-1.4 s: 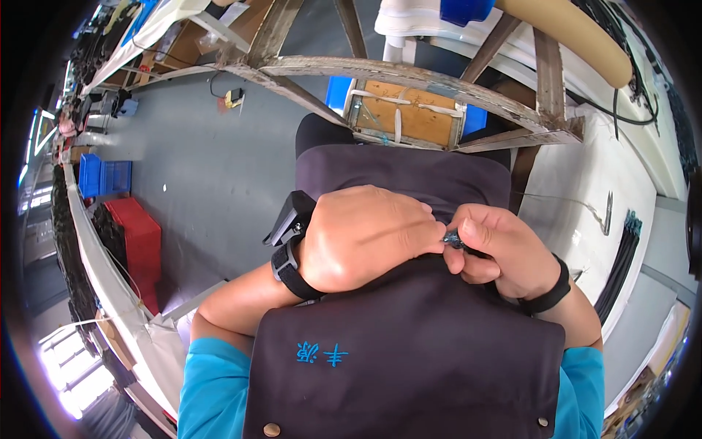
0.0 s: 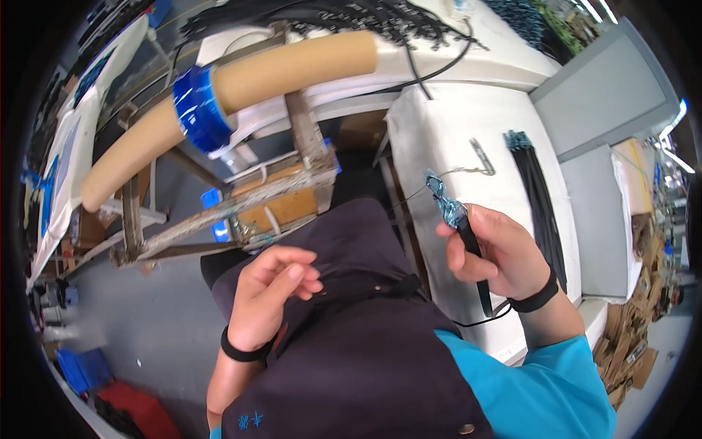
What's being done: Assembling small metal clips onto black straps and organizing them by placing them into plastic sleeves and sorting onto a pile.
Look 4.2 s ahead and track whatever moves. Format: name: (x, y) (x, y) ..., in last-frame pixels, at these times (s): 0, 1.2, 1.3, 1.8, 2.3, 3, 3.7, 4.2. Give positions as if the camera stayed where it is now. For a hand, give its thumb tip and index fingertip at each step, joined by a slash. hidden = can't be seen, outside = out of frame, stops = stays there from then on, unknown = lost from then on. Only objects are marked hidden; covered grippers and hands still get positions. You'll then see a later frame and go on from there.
black strap with blue-wrapped clip: (468, 239) (529, 169) (530, 168) hidden hidden hidden hidden hidden
black strap with bare metal clip: hidden hidden hidden hidden hidden hidden (373, 25) outside
left hand: (298, 267)/(308, 260) (288, 261)/(296, 257) (288, 258)/(295, 256) (281, 257)/(290, 255) (283, 254)/(290, 251) (291, 264)/(298, 259) (272, 269)/(278, 265) (268, 254)/(274, 249)
right hand: (480, 211)/(444, 227) (532, 155)/(531, 150) (530, 155)/(529, 149) (560, 206)/(561, 203) (546, 224)/(550, 219) (495, 129)/(492, 125) (382, 25)/(370, 25) unknown

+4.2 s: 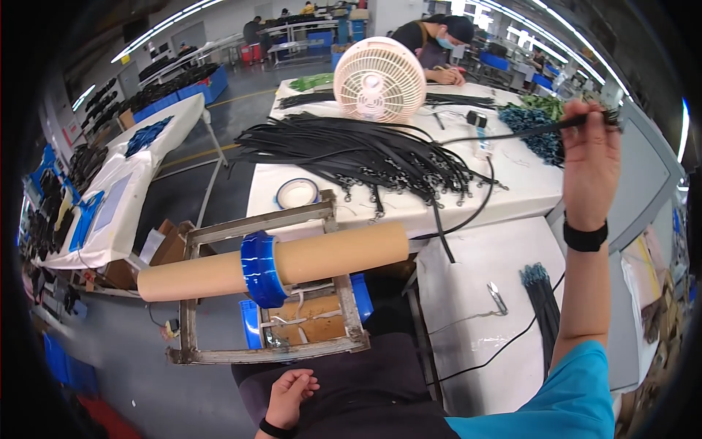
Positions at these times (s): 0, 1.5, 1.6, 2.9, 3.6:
black strap with bare metal clip: (548, 128) (327, 424) (328, 424) (340, 406) (352, 399)
left hand: (304, 376)/(310, 373) (301, 417)/(307, 401) (298, 417)/(305, 403) (285, 362)/(274, 340) (297, 354)/(295, 338)
right hand: (596, 120)/(588, 105) (334, 438)/(339, 434) (343, 438)/(347, 434) (337, 415)/(332, 401) (348, 407)/(343, 395)

